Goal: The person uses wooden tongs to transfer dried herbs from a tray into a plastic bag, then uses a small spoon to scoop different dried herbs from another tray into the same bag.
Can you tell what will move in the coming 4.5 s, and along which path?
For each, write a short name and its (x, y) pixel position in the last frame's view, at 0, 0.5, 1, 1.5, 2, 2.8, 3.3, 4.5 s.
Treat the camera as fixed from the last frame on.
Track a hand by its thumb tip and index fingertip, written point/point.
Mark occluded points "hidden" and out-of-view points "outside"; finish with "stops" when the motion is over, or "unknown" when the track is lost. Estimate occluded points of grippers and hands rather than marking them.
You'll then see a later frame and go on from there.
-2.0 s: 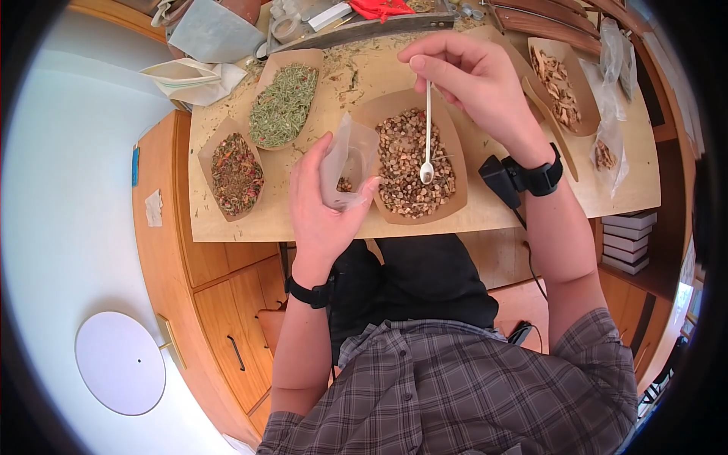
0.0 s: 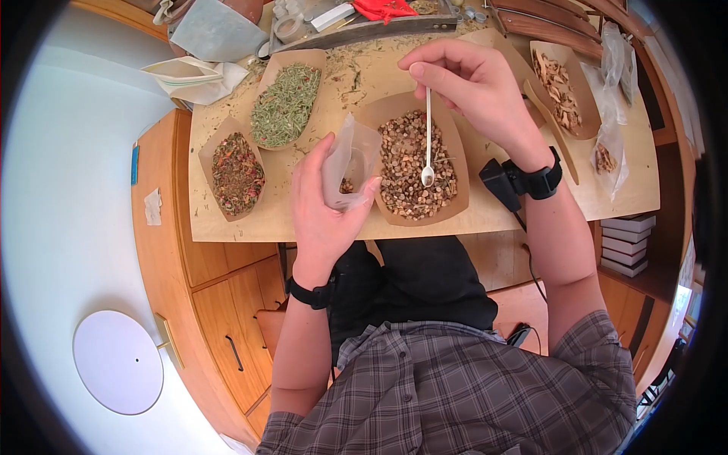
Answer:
small white long-handled spoon: hidden (428, 135) (427, 134) (425, 133) (426, 135) (426, 132) (433, 124) (449, 169)

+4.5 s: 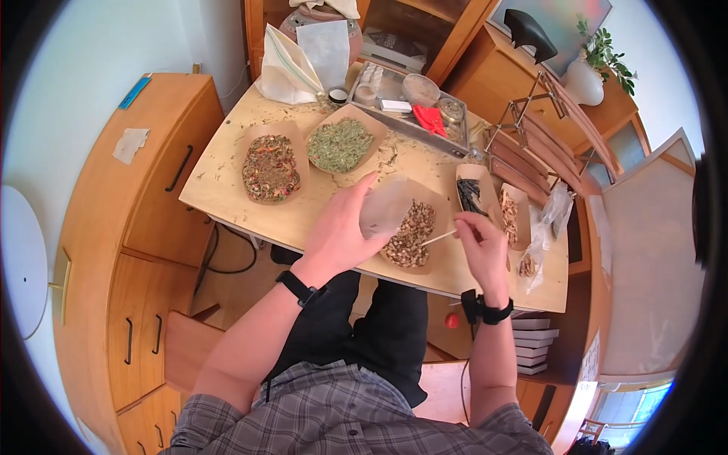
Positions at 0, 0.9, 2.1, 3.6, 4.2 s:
small white long-handled spoon: (438, 238) (414, 267) (424, 259) (412, 252) (437, 232)
right hand: (460, 223)/(458, 216) (434, 278)/(425, 273) (444, 279)/(432, 268) (430, 272)/(417, 266) (453, 262)/(441, 252)

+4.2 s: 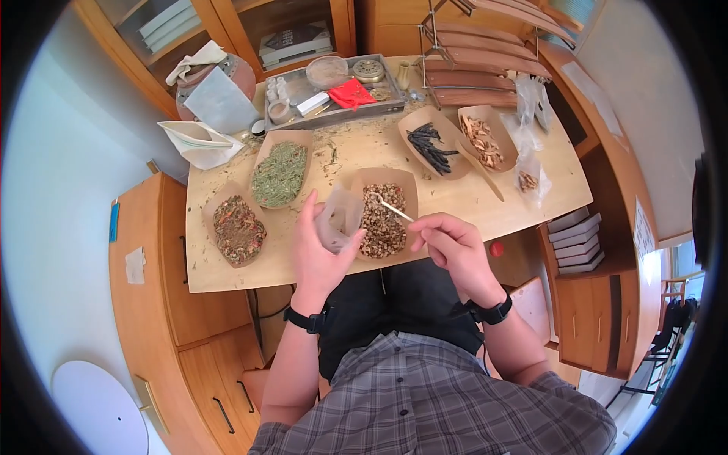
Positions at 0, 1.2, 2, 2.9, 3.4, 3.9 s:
small translucent plastic bag: (339, 218) (337, 219) (340, 219) (340, 224) (335, 220) (300, 223)
small white long-handled spoon: (396, 210) (391, 231) (381, 215) (389, 224) (367, 230) (387, 228)
left hand: (356, 234)/(312, 193) (359, 236)/(313, 193) (361, 237)/(311, 193) (356, 239)/(310, 192) (353, 236)/(306, 191) (333, 231)/(276, 194)
right hand: (425, 233)/(409, 229) (414, 245)/(400, 245) (412, 244)/(395, 237) (417, 238)/(401, 236) (404, 251)/(388, 242) (407, 244)/(408, 209)

